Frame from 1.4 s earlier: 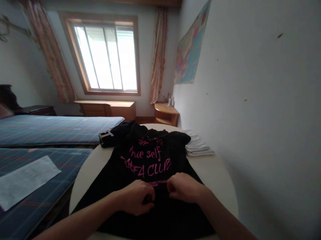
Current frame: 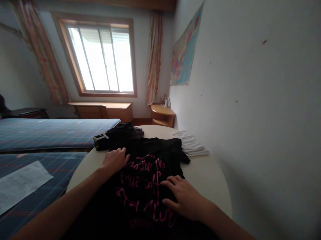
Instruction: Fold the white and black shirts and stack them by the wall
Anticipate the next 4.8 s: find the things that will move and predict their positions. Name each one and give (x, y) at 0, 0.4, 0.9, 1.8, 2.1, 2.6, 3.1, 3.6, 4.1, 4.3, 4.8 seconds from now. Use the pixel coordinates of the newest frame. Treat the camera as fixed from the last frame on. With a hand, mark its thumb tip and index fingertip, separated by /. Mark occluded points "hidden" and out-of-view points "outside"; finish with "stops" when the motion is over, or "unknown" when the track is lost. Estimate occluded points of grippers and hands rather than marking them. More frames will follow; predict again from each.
black T-shirt with pink lettering: (143, 193) (146, 190) (145, 187) (143, 195) (143, 193) (144, 191) (144, 195) stops
left hand: (128, 156)/(124, 155) (136, 158)/(133, 154) (142, 156)/(138, 150) (147, 156)/(144, 151) (143, 154)/(138, 151) (149, 158)/(151, 154) (145, 155)/(142, 157) (146, 156)/(143, 150) (148, 155)/(147, 152) (150, 158)/(149, 153) (151, 161)/(151, 152)
right hand: (164, 207)/(160, 185) (157, 174)/(156, 163) (156, 165)/(157, 157) (148, 193)/(149, 179) (155, 177)/(156, 162) (165, 153)/(168, 154) (172, 157)/(177, 159) (172, 149)/(173, 136) (168, 156)/(164, 150) (171, 154)/(169, 148) (179, 146)/(178, 145)

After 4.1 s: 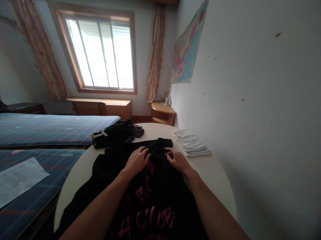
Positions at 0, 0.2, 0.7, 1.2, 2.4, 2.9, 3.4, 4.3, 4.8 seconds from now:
left hand: (149, 154)/(147, 151) (151, 157)/(150, 152) (152, 161)/(152, 151) (151, 159)/(149, 149) (150, 152)/(150, 144) (148, 148)/(149, 148) (150, 150)/(149, 154) (148, 151)/(147, 154) (147, 149)/(148, 150)
right hand: (170, 156)/(165, 149) (172, 153)/(171, 147) (181, 145)/(180, 144) (182, 146)/(180, 141) (161, 161)/(160, 156) (168, 154)/(167, 151) (167, 157)/(165, 154) (163, 153)/(163, 152) (155, 141)/(157, 142)

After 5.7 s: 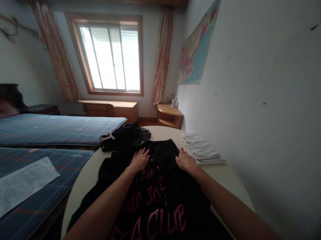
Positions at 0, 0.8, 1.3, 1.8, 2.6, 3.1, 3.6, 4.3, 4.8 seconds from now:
black T-shirt with pink lettering: (150, 197) (154, 192) (154, 190) (154, 191) (153, 190) (154, 190) (153, 190) (153, 191) (152, 194)
left hand: (149, 156)/(149, 150) (147, 150)/(149, 151) (148, 148)/(148, 144) (136, 144)/(135, 141) (139, 153)/(136, 152) (137, 151)/(135, 151) (138, 140)/(136, 136) (145, 158)/(145, 153) (114, 160)/(112, 154)
right hand: (178, 156)/(180, 151) (187, 159)/(180, 156) (179, 154)/(178, 154) (171, 159)/(172, 154) (171, 160)/(172, 154) (171, 160)/(172, 154) (168, 160)/(170, 154) (171, 163)/(170, 160) (178, 168)/(177, 161)

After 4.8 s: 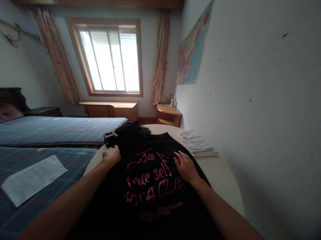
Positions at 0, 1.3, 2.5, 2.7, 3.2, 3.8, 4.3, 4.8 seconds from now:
black T-shirt with pink lettering: (152, 181) (153, 175) (153, 175) (152, 174) stops
left hand: (118, 154)/(116, 149) (155, 155)/(152, 147) (162, 163)/(162, 154) (162, 163)/(162, 154) (161, 163)/(162, 153) (159, 157)/(159, 150) (156, 155)/(158, 152) (148, 154)/(147, 149)
right hand: (175, 158)/(174, 153) (176, 159)/(175, 154) (178, 150)/(176, 147) (170, 142)/(169, 139) (159, 133)/(157, 132) (159, 133)/(160, 131) (150, 135)/(151, 135) (149, 134)/(147, 132)

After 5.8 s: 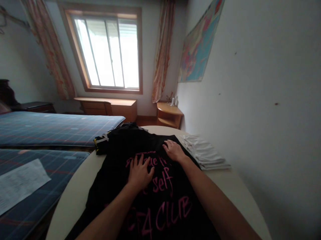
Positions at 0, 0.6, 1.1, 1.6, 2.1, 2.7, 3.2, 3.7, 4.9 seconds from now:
black T-shirt with pink lettering: (150, 191) (153, 193) (153, 195) (151, 196) (148, 196) (148, 199) (145, 195) stops
left hand: (153, 168)/(150, 158) (154, 167)/(154, 156) (163, 182)/(166, 169) (161, 178)/(163, 165) (157, 174)/(163, 160) (159, 170)/(163, 164) (159, 171)/(165, 167) (158, 173)/(164, 167) (152, 167)/(154, 167)
right hand: (163, 145)/(164, 142) (197, 172)/(196, 170) (202, 173)/(201, 173) (188, 169)/(184, 156) (175, 197)/(174, 186) (170, 193)/(170, 195) (157, 150)/(153, 147) (158, 146)/(160, 143) (168, 152)/(171, 156)

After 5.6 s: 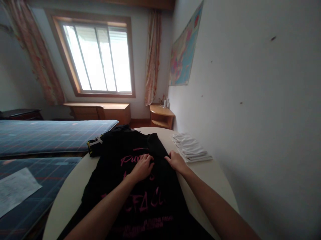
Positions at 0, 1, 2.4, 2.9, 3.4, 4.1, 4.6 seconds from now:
black T-shirt with pink lettering: (139, 186) (147, 184) (144, 185) (143, 183) stops
left hand: (152, 163)/(154, 161) (157, 158)/(158, 156) (161, 168)/(159, 159) (156, 167)/(157, 159) (157, 167)/(158, 158) (156, 167)/(158, 158) (160, 171)/(158, 160)
right hand: (166, 157)/(169, 157) (178, 226)/(174, 207) (175, 163)/(179, 168) (167, 146)/(167, 143) (155, 142)/(160, 140) (156, 140)/(158, 138) (159, 145)/(161, 142)

